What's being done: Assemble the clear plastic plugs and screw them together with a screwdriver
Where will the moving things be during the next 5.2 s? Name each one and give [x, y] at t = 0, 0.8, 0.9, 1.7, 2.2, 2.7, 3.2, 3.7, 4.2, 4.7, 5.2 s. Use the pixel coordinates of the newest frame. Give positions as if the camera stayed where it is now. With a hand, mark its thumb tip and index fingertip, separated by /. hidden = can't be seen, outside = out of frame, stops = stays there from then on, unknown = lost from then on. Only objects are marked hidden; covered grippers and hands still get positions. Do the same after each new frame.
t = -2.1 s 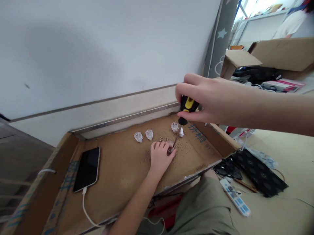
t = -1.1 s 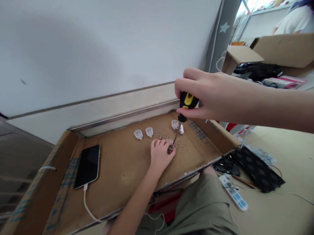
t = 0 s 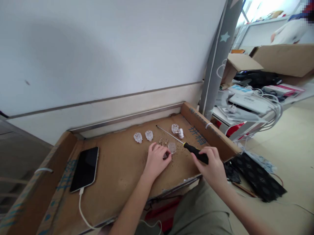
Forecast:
black and yellow screwdriver: [189, 148] [187, 147] [186, 147] [187, 147] [188, 146] [188, 147] [188, 145] [187, 147] [187, 146] [187, 147] [203, 141]
small brass plug pin: [167, 155] [151, 147] [151, 147] [151, 147] [149, 139] [159, 146] [173, 149] [171, 151] stops
left hand: [169, 154]/[170, 155] [150, 148]/[152, 145] [150, 148]/[152, 146] [150, 149]/[151, 148] [148, 142]/[149, 140] [159, 149]/[160, 146] [174, 152]/[175, 151] [174, 152]/[174, 152] stops
right hand: [196, 156]/[199, 153] [190, 151]/[189, 145] [190, 151]/[189, 146] [190, 151]/[189, 146] [189, 149]/[190, 146] [189, 149]/[191, 146] [191, 150]/[190, 147] [190, 151]/[190, 147] [191, 151]/[190, 147] [190, 151]/[190, 146] [203, 145]/[210, 132]

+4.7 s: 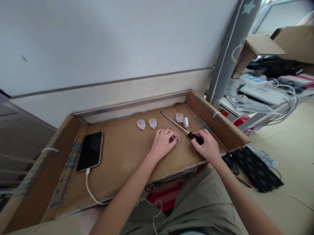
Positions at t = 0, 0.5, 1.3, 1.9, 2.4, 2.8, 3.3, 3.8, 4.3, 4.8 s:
black and yellow screwdriver: [191, 135] [213, 125] [224, 109] [222, 107] [209, 99] [207, 98] [205, 100] [190, 96] [177, 98] [188, 96]
right hand: [194, 139]/[194, 135] [212, 129]/[223, 116] [234, 74]/[235, 93] [231, 71]/[231, 89] [234, 49]/[222, 65] [229, 44]/[224, 65] [225, 49]/[221, 68] [209, 49]/[196, 46] [167, 86]/[157, 73] [175, 86]/[190, 68]

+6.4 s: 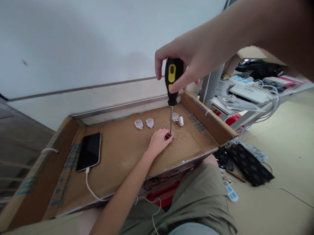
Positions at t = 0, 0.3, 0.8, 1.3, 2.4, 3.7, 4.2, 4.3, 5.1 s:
black and yellow screwdriver: [174, 95] [171, 95] [179, 96] [186, 96] [188, 94] [186, 94] [186, 95] stops

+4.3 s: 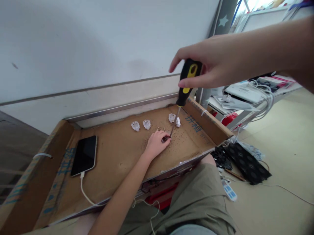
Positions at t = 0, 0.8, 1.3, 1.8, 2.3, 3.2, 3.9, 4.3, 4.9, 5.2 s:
black and yellow screwdriver: [180, 97] [181, 98] [179, 97] [183, 97] [181, 98] [206, 92] [180, 130] stops
clear plastic plug cover: hidden hidden hidden hidden hidden hidden [155, 123] [163, 115] [158, 120] [157, 124]
left hand: [170, 139]/[170, 139] [170, 139]/[170, 139] [170, 139]/[169, 140] [169, 139]/[169, 139] [168, 139]/[169, 140] [167, 137]/[168, 136] [157, 129]/[159, 127] [152, 128]/[154, 125] [149, 123]/[149, 121] [151, 123]/[153, 122]

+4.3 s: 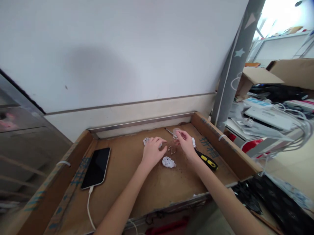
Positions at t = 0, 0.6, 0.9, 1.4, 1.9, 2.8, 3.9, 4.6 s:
clear plastic plug cover: [177, 134] [172, 139] [170, 143] [169, 144] [170, 142] [173, 140] [169, 144] [169, 144]
left hand: [166, 147]/[167, 144] [163, 142]/[163, 140] [165, 142]/[167, 141] [164, 143]/[165, 139] [166, 144]/[167, 137] [164, 147]/[165, 147] [165, 142]/[164, 143] [164, 143]/[167, 142]
right hand: [176, 133]/[175, 132] [173, 138]/[172, 137] [170, 140]/[169, 140] [169, 142]/[168, 142] [171, 140]/[169, 141] [175, 137]/[174, 136] [170, 143]/[169, 142] [170, 143]/[169, 142]

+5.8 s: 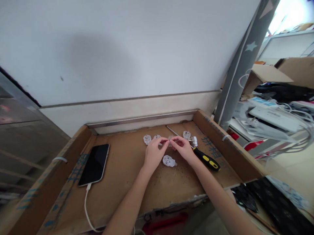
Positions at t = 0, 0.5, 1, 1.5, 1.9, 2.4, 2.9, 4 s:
clear plastic plug cover: [171, 141] [171, 141] [171, 142] [181, 137] [176, 137] [172, 138] [174, 141] [171, 141]
left hand: [168, 142]/[168, 142] [166, 142]/[167, 137] [166, 144]/[168, 138] [174, 150]/[174, 146] [165, 140]/[165, 138] [168, 143]/[169, 140] [168, 143]/[167, 143] [167, 143]/[165, 144]
right hand: [172, 140]/[169, 140] [173, 138]/[170, 137] [172, 139]/[170, 137] [184, 132]/[182, 131] [180, 134]/[178, 132] [172, 142]/[171, 133] [171, 141]/[170, 134] [169, 144]/[168, 136]

